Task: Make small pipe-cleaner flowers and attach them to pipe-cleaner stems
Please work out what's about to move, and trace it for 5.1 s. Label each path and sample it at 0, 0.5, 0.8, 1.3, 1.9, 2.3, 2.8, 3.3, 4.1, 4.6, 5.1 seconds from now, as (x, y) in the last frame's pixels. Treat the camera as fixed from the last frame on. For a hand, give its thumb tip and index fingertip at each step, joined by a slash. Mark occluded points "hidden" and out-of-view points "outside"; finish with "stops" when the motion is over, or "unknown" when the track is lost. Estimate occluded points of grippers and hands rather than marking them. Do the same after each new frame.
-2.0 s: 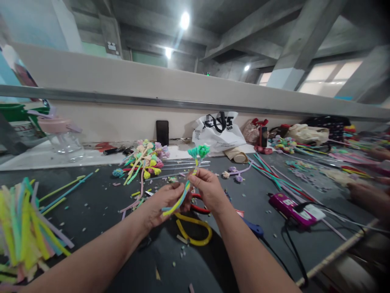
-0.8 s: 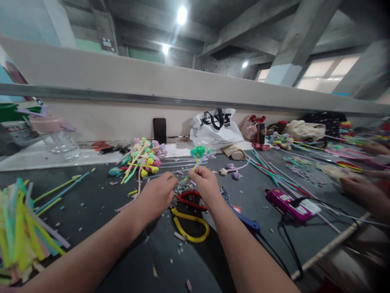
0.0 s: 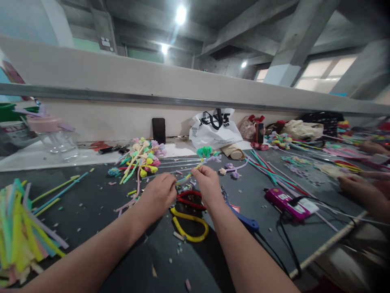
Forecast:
green and lilac pipe-cleaner flower bunch: (193, 171) (194, 172) (193, 172) (189, 172) (188, 172) (185, 173) (190, 183) (186, 176) (182, 180) (190, 187) (181, 180)
left hand: (173, 187)/(177, 188) (164, 186)/(170, 180) (176, 183)/(180, 186) (177, 182)/(178, 188) (181, 186)/(181, 183) (176, 181)/(176, 189) (191, 193)/(186, 197) (184, 185)/(185, 189) (179, 185)/(176, 192) (189, 194)/(186, 197) (176, 185)/(174, 192)
right hand: (194, 169)/(199, 178) (197, 167)/(200, 175) (195, 169)/(198, 177) (188, 173)/(190, 179) (185, 173)/(190, 182) (181, 177)/(185, 182) (188, 181)/(188, 185) (184, 178)/(182, 178) (180, 175)/(184, 183) (187, 177)/(185, 185) (178, 180)/(183, 184)

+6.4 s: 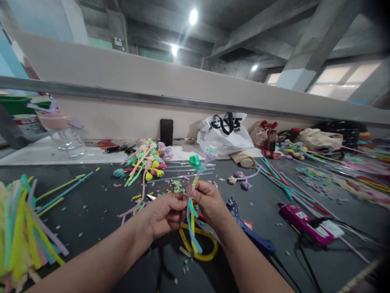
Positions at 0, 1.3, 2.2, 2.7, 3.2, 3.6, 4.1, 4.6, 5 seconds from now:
green and lilac pipe-cleaner flower bunch: (192, 192) (202, 191) (188, 187) (182, 185) (187, 190) (187, 190) (186, 191) (185, 192) (183, 191)
left hand: (190, 204)/(187, 203) (198, 206)/(191, 211) (186, 181)/(186, 187) (187, 181)/(182, 186) (189, 185)/(184, 195) (190, 188)/(184, 191) (187, 184)/(184, 188) (189, 184)/(182, 187) (185, 182)/(180, 184)
right hand: (189, 191)/(190, 196) (205, 184)/(204, 188) (185, 191)/(190, 196) (185, 189)/(187, 188) (190, 185)/(189, 184) (188, 186)/(187, 185) (186, 187)/(183, 188) (184, 186)/(184, 188) (180, 190)/(181, 193)

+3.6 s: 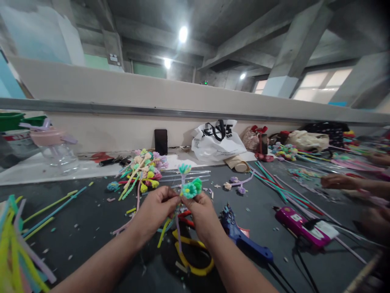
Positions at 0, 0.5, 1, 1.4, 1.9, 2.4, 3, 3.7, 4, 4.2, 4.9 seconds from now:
green and lilac pipe-cleaner flower bunch: (180, 200) (179, 201) (178, 202) (176, 201) (175, 204) (179, 201) (180, 198) (123, 199) (123, 206) (125, 207) (121, 212)
left hand: (182, 197)/(178, 201) (180, 194)/(177, 198) (181, 194)/(175, 197) (177, 192)/(173, 194) (179, 195)/(172, 203) (177, 194)/(177, 194) (175, 190)/(175, 190) (120, 194)/(127, 198) (122, 198)/(125, 201) (120, 199)/(123, 202) (117, 201)/(120, 201)
right hand: (180, 195)/(180, 194) (179, 197)/(177, 197) (177, 196)/(177, 197) (173, 201)/(174, 204) (173, 203)/(176, 206) (178, 196)/(179, 200) (181, 195)/(179, 197) (122, 193)/(129, 198) (122, 204)/(126, 209) (124, 205)/(126, 211) (120, 207)/(122, 211)

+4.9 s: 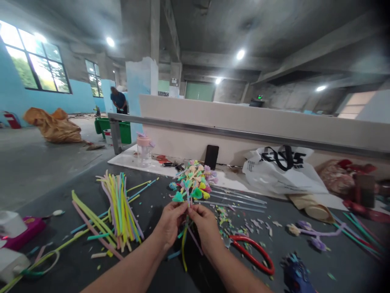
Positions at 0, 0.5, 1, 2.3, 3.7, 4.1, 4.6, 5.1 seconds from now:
green and lilac pipe-cleaner flower bunch: (188, 213) (189, 213) (191, 206) (195, 220) (234, 236) (236, 235) (242, 241) (244, 243)
left hand: (188, 203)/(189, 204) (190, 203)/(190, 206) (196, 209)/(193, 213) (190, 206)/(190, 201) (222, 199)/(226, 194) (220, 198)/(234, 188) (212, 178)/(214, 174) (244, 221)/(239, 228)
right hand: (187, 209)/(186, 213) (188, 209)/(188, 214) (197, 197)/(196, 203) (192, 213)/(193, 225) (236, 223)/(230, 225) (232, 223)/(228, 226) (244, 230)/(237, 233) (243, 229)/(237, 235)

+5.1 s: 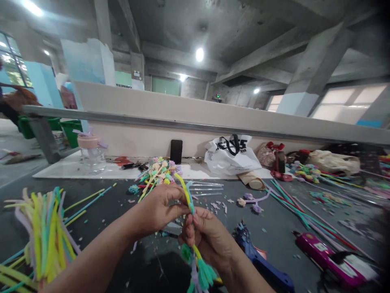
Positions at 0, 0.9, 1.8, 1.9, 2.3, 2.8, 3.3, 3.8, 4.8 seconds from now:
green and lilac pipe-cleaner flower bunch: (193, 230) (192, 223) (195, 227) (197, 222) (196, 219) (194, 214) (196, 221) (192, 217) (196, 227)
left hand: (192, 207)/(188, 216) (191, 205)/(182, 212) (186, 193)/(187, 193) (186, 188)/(189, 194) (197, 203)/(193, 209) (194, 206)/(193, 210) (194, 205)/(191, 207) (191, 209)/(192, 214) (195, 205)/(194, 211)
right hand: (193, 215)/(189, 222) (192, 212)/(191, 224) (195, 213)/(193, 216) (199, 208)/(196, 211) (195, 207)/(194, 215) (195, 212)/(193, 220) (195, 210)/(195, 217) (193, 215)/(190, 221) (195, 213)/(196, 225)

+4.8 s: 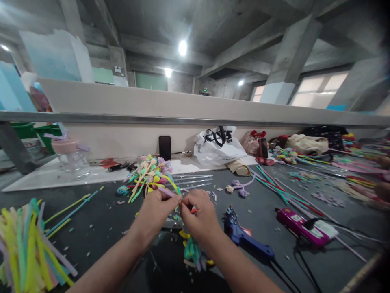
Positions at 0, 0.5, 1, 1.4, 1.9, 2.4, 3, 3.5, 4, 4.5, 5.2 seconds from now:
green and lilac pipe-cleaner flower bunch: (184, 216) (182, 219) (184, 216) (185, 218) (182, 221) (185, 219) (185, 227) (188, 226) (186, 230) (190, 228) (188, 222)
left hand: (182, 197)/(182, 202) (181, 197)/(177, 204) (180, 194)/(180, 202) (181, 194)/(180, 201) (179, 197)/(178, 202) (179, 204)/(179, 211) (184, 205)/(177, 210) (185, 205)/(180, 211) (183, 204)/(179, 211) (186, 202)/(183, 207) (186, 203)/(184, 208)
right hand: (183, 203)/(185, 215) (180, 200)/(181, 209) (183, 201)/(183, 206) (181, 202)/(180, 207) (180, 202)/(179, 207) (187, 208)/(187, 219) (185, 212)/(183, 213) (186, 210)/(193, 221) (185, 208)/(181, 219) (188, 208)/(188, 213) (187, 208)/(189, 219)

